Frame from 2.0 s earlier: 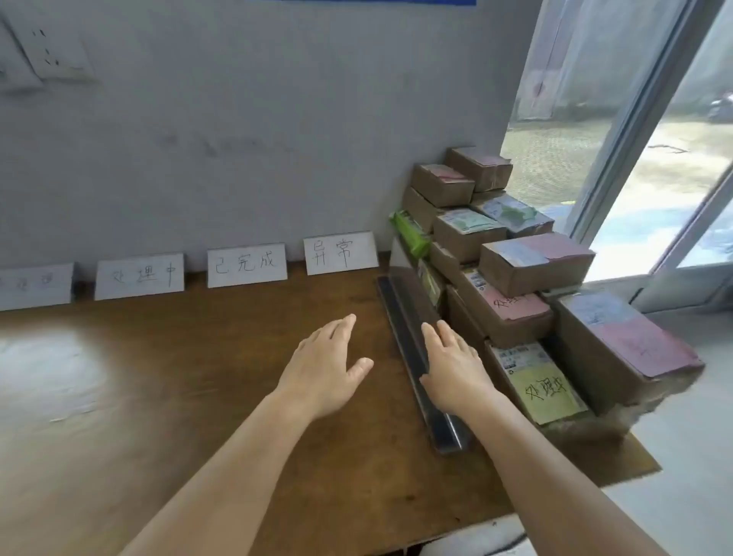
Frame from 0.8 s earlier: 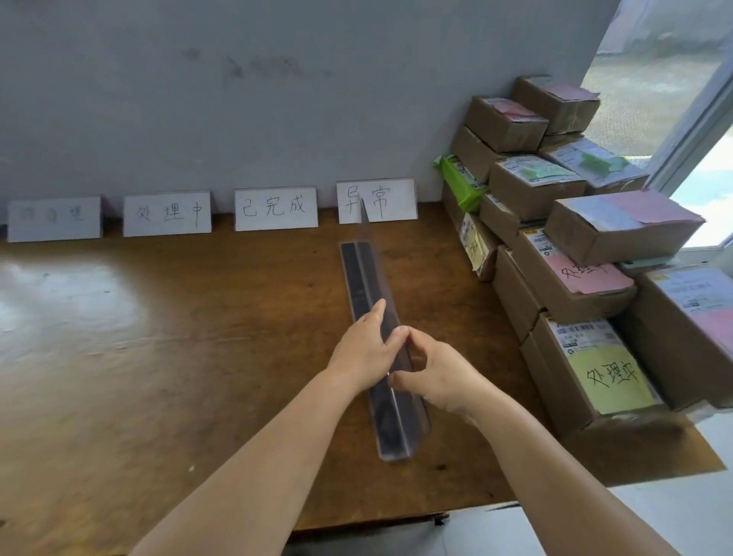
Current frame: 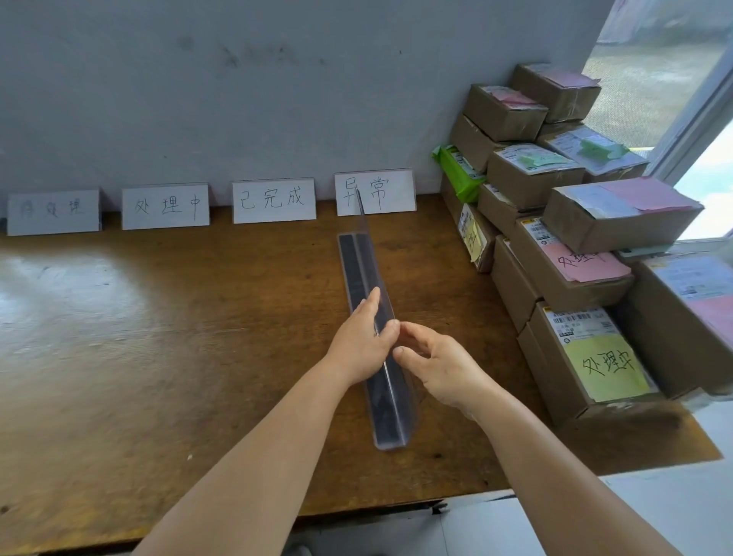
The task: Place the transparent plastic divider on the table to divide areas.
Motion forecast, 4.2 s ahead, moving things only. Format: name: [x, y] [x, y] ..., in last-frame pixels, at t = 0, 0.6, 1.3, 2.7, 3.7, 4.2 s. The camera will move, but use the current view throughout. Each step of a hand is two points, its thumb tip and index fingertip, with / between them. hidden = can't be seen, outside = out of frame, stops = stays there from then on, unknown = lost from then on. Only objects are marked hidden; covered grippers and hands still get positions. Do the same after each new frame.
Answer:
clear plastic divider with dark strip: [383, 327] [382, 328] [421, 324] [458, 288] stops
clear plastic divider with dark strip: [374, 330] [374, 330] [365, 326] [361, 322] stops
left hand: [396, 318]/[376, 282] [394, 317]/[377, 270] [379, 311]/[369, 267] [374, 302]/[366, 264] [373, 302]/[360, 269] [359, 307]/[350, 262]
right hand: [394, 349]/[394, 317] [405, 357]/[405, 297] [459, 347]/[454, 295] [494, 308]/[492, 259] [391, 312]/[404, 269] [371, 344]/[372, 288]

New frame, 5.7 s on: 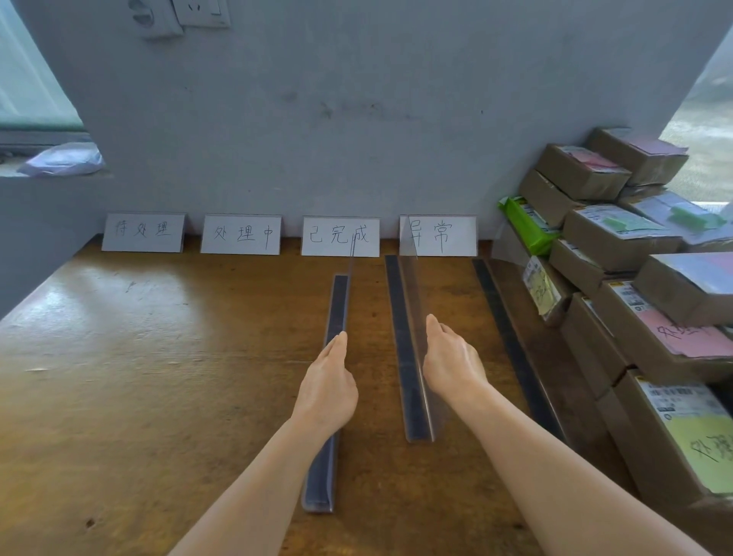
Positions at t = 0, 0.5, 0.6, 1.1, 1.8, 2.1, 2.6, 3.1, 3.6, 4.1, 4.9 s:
clear plastic divider with dark strip: hidden hidden hidden hidden [344, 378] [322, 383] [277, 357] [277, 337] [276, 337] [278, 331] [278, 331]
clear plastic divider with dark strip: [332, 381] [332, 381] [331, 382] [326, 385] [312, 383] [271, 394] [162, 392] [161, 384] stops
left hand: [346, 365]/[342, 323] [347, 364]/[340, 325] [346, 364]/[339, 326] [340, 367]/[336, 331] [298, 362]/[301, 330] [254, 372]/[270, 361] [156, 381]/[172, 339] [166, 366]/[171, 326] [167, 365]/[169, 327] [171, 366]/[173, 334] [155, 370]/[157, 342]
right hand: [432, 353]/[433, 308] [421, 358]/[439, 310] [418, 358]/[441, 310] [354, 376]/[372, 334] [328, 399]/[334, 355] [329, 394]/[323, 348] [277, 366]/[278, 324] [273, 344]/[277, 304] [255, 356]/[277, 310] [218, 359]/[250, 313] [154, 387]/[188, 348]

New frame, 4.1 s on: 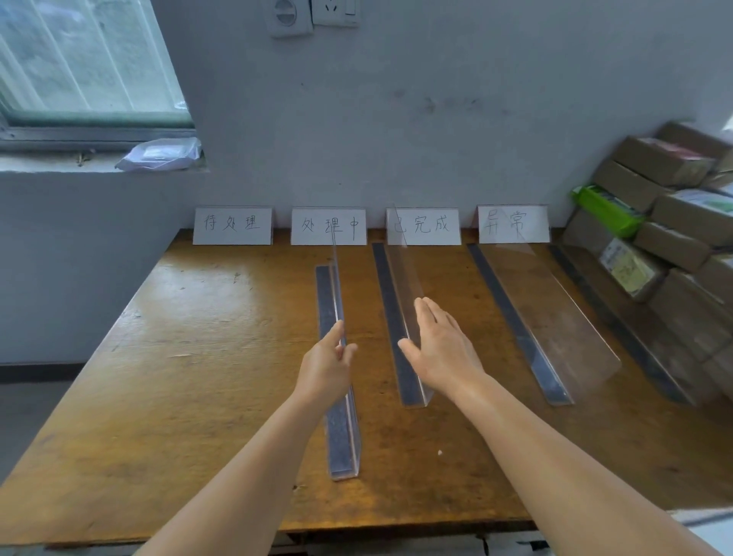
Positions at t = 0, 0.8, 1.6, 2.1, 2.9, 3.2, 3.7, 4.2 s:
clear plastic divider with dark strip: hidden hidden [274, 359] [256, 339] [264, 322] stops
clear plastic divider with dark strip: [337, 362] [337, 361] [196, 368] [149, 362] [156, 352] [157, 354] [151, 345] [54, 332]
left hand: [351, 340]/[337, 313] [337, 344]/[324, 320] [182, 348]/[193, 311] [152, 343]/[167, 323] [166, 333]/[175, 305] [168, 334]/[179, 305] [127, 342]/[145, 329] [24, 342]/[49, 309]
right hand: [399, 332]/[418, 290] [343, 359]/[353, 325] [279, 355]/[281, 316] [263, 332]/[262, 294] [266, 314]/[273, 280] [249, 322]/[271, 290] [222, 307]/[238, 267] [129, 288]/[104, 256]

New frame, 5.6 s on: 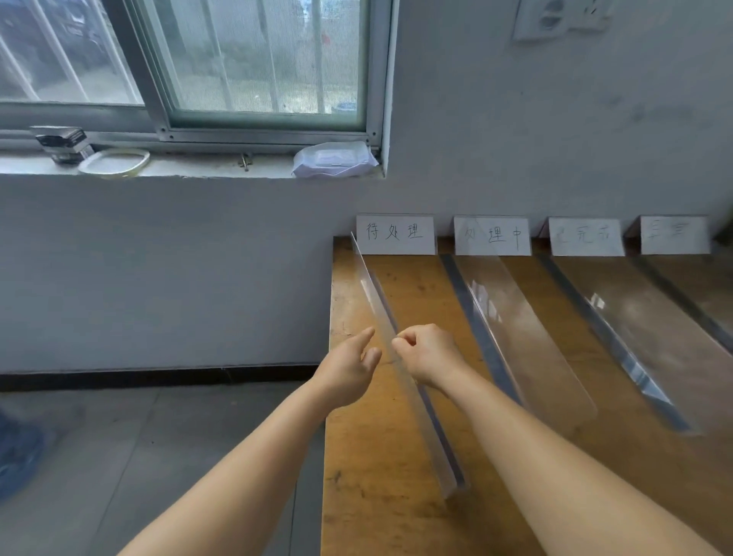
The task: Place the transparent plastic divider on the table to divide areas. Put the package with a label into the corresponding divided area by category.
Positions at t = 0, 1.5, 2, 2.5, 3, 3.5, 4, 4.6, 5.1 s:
clear plastic divider with dark strip: [407, 367] [383, 348] [384, 349] [383, 343] [383, 343] [383, 343] hidden hidden hidden
left hand: [378, 345]/[372, 321] [382, 321]/[373, 295] [386, 325]/[371, 306] [399, 334]/[379, 292] [514, 354]/[511, 299] outside outside outside outside
right hand: [399, 339]/[395, 353] [372, 373]/[379, 337] [375, 367]/[388, 333] [412, 358]/[429, 314] [536, 364]/[562, 311] outside outside outside outside

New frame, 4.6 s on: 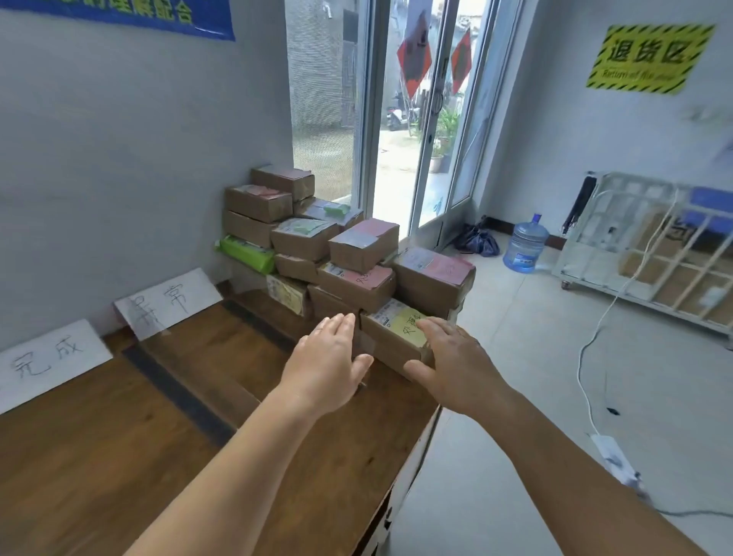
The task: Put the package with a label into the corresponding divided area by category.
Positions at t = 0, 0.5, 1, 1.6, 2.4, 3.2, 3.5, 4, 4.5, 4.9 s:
cardboard box with pink 待处理 note: [364, 243] [364, 243] [371, 238] [371, 225] [341, 267] [411, 277] [397, 277] [395, 282] [395, 288] [360, 292]
cardboard box with pink 异常 note: [433, 277] [433, 277] [433, 277] [433, 277] [433, 277] [433, 277] [433, 277] [433, 277] [433, 261] [395, 259]
left hand: [371, 346]/[351, 302] [374, 277]/[351, 245] [377, 250]/[349, 225] [375, 245]/[352, 205] [363, 291]/[313, 268] [421, 273]/[406, 287] [414, 284]/[391, 289] [419, 294]/[387, 294] [421, 301]/[386, 299] [390, 310]/[354, 308]
right hand: [399, 357]/[414, 313] [398, 290]/[406, 249] [407, 270]/[414, 226] [400, 251]/[404, 200] [365, 303]/[381, 239] [434, 320]/[443, 259] [448, 304]/[450, 251] [445, 296]/[454, 253] [452, 283]/[457, 251] [426, 293]/[427, 248]

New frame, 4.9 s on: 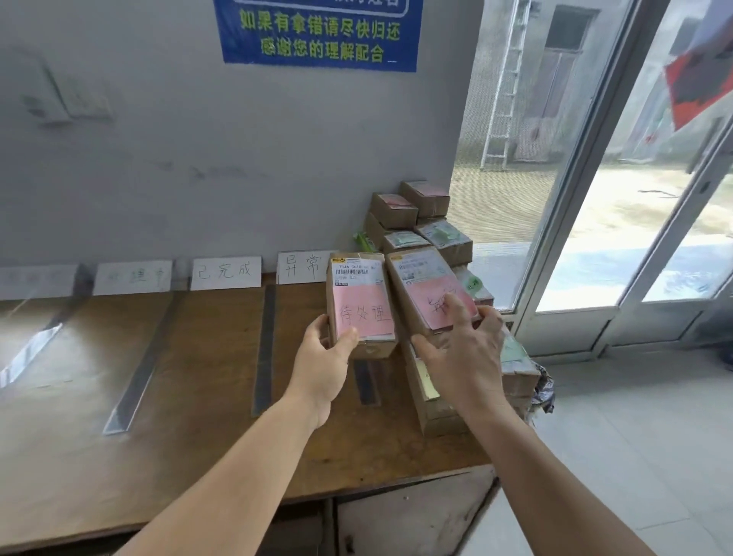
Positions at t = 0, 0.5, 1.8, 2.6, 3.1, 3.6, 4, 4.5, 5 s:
cardboard box with pink 待处理 note: [361, 303] [228, 286] [226, 270] [194, 245] [37, 250] outside outside outside outside
cardboard box with pink 异常 note: [431, 292] [317, 279] [305, 304] [314, 299] [314, 299] [314, 299] hidden hidden hidden
left hand: [355, 325]/[337, 310] [210, 310]/[204, 298] [218, 283]/[207, 284] [188, 260]/[178, 254] [26, 274]/[14, 258] outside outside outside outside
right hand: [414, 333]/[448, 290] [284, 319]/[318, 278] [289, 313]/[303, 294] [205, 270]/[227, 230] [44, 283]/[62, 241] outside outside outside outside

